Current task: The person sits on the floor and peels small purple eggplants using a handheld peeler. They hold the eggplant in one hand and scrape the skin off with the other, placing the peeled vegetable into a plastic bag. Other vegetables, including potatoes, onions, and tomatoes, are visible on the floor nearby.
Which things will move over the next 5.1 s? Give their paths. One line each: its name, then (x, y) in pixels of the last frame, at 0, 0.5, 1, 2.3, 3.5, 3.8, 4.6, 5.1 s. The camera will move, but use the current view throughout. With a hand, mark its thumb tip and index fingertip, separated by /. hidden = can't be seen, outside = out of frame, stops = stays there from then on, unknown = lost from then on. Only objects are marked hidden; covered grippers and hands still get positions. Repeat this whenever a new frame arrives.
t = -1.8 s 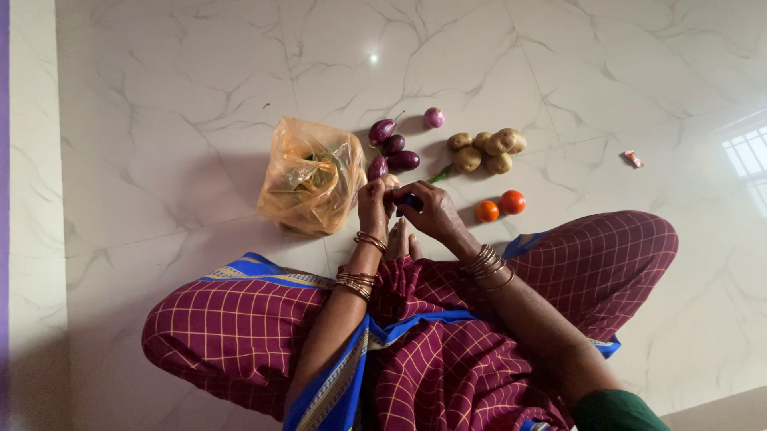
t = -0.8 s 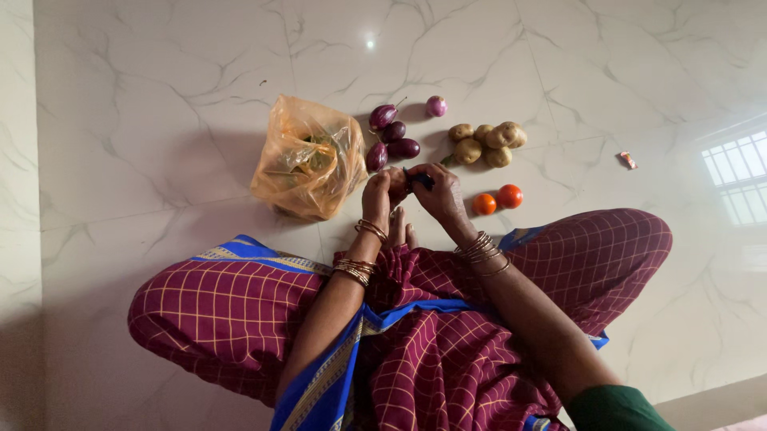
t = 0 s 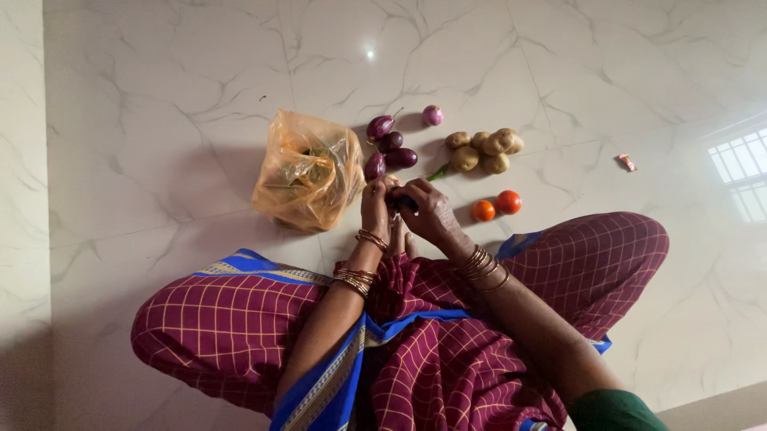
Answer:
blue handheld peeler: (405, 201) (415, 184) stops
right hand: (404, 207)/(397, 194) (413, 187)/(408, 176) (413, 187)/(408, 179) (411, 193)/(412, 180) (407, 193)/(407, 181) (407, 195)/(405, 183) (412, 189)/(409, 181) (411, 189)/(409, 178)

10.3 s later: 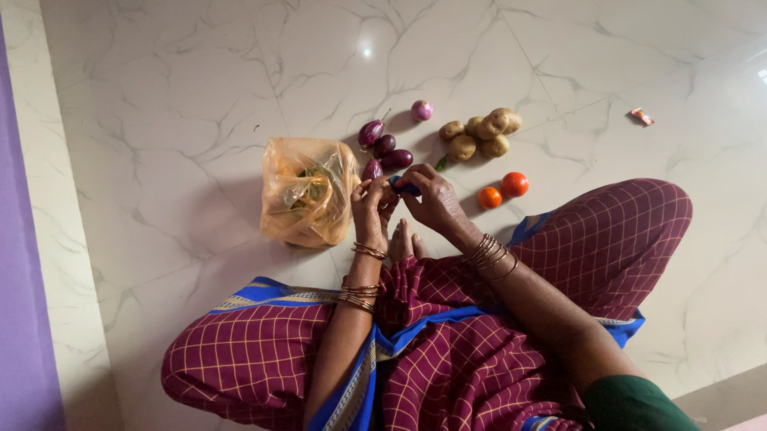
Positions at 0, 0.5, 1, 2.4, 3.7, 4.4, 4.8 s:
pale pinkish onion: (382, 190) (380, 188) (378, 190) (383, 191) (380, 161) (413, 137) (418, 135)
left hand: (379, 182)/(375, 180) (381, 184)/(382, 181) (379, 184)/(381, 181) (384, 187)/(385, 183) (380, 154)/(371, 147) (425, 136)/(405, 123) (416, 129)/(412, 120)
right hand: (403, 192)/(401, 183) (400, 203)/(397, 192) (398, 200)/(395, 188) (403, 196)/(401, 185) (418, 192)/(414, 184) stops

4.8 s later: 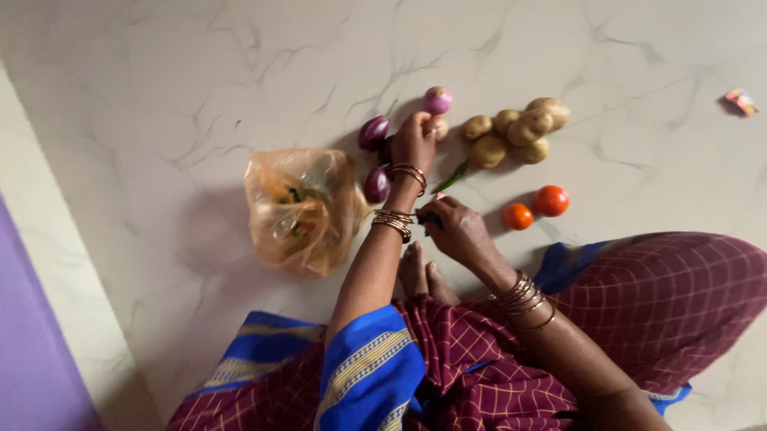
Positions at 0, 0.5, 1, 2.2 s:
blue handheld peeler: (428, 219) (422, 224) (411, 226) (411, 220)
orange plastic bag: (304, 211) (313, 193) (312, 194) (271, 240)
left hand: (433, 126)/(428, 116) (313, 208)/(304, 205) (310, 231)/(306, 227) (182, 297)/(143, 310)
right hand: (427, 224)/(422, 213) (419, 228)/(412, 216) (410, 231)/(404, 218) (411, 229)/(408, 213)

